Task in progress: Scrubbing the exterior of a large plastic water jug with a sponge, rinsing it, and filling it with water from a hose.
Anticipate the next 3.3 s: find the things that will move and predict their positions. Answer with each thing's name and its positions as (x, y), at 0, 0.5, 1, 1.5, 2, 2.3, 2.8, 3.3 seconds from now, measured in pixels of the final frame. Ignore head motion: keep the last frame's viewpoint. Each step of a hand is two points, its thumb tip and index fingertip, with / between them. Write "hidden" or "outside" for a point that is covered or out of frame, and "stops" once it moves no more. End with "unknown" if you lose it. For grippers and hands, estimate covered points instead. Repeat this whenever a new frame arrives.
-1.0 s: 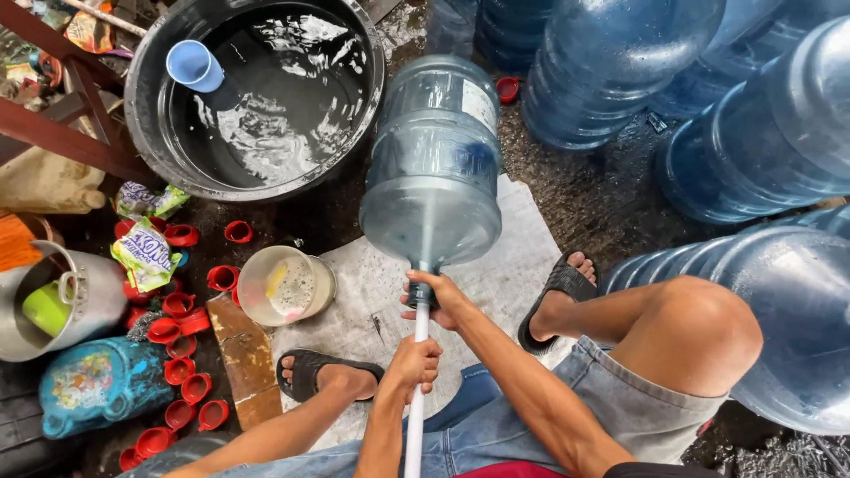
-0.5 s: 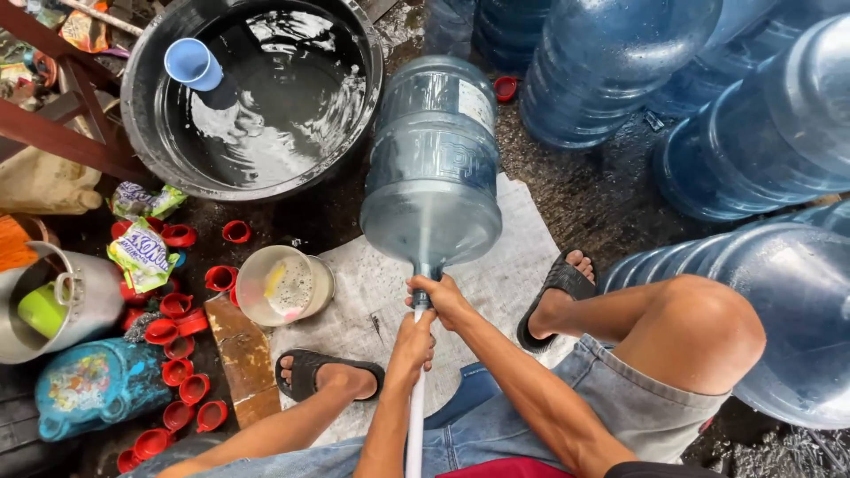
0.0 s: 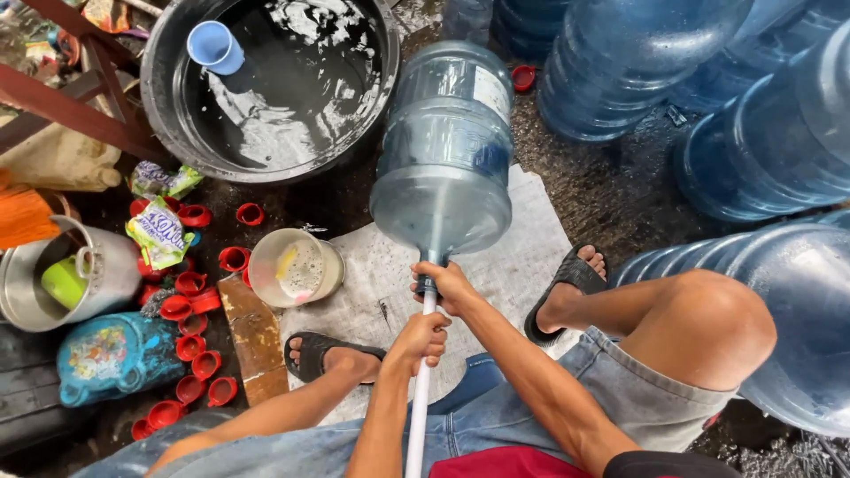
long white pipe brush handle: (426, 335) (440, 357) (433, 347) (433, 359) (442, 363) (441, 365) (433, 354) (430, 368)
left hand: (448, 319)/(434, 328) (454, 329)/(442, 337) (461, 327)/(440, 339) (458, 346)/(440, 352) (462, 346)/(440, 354) (454, 351)/(441, 357) (459, 349)/(441, 354) (456, 359)/(431, 364)
right hand: (410, 266)/(416, 268) (422, 263)/(430, 265) (421, 270)/(429, 273) (422, 269)/(429, 271) (428, 271)/(433, 272) (428, 267)/(432, 269) stops

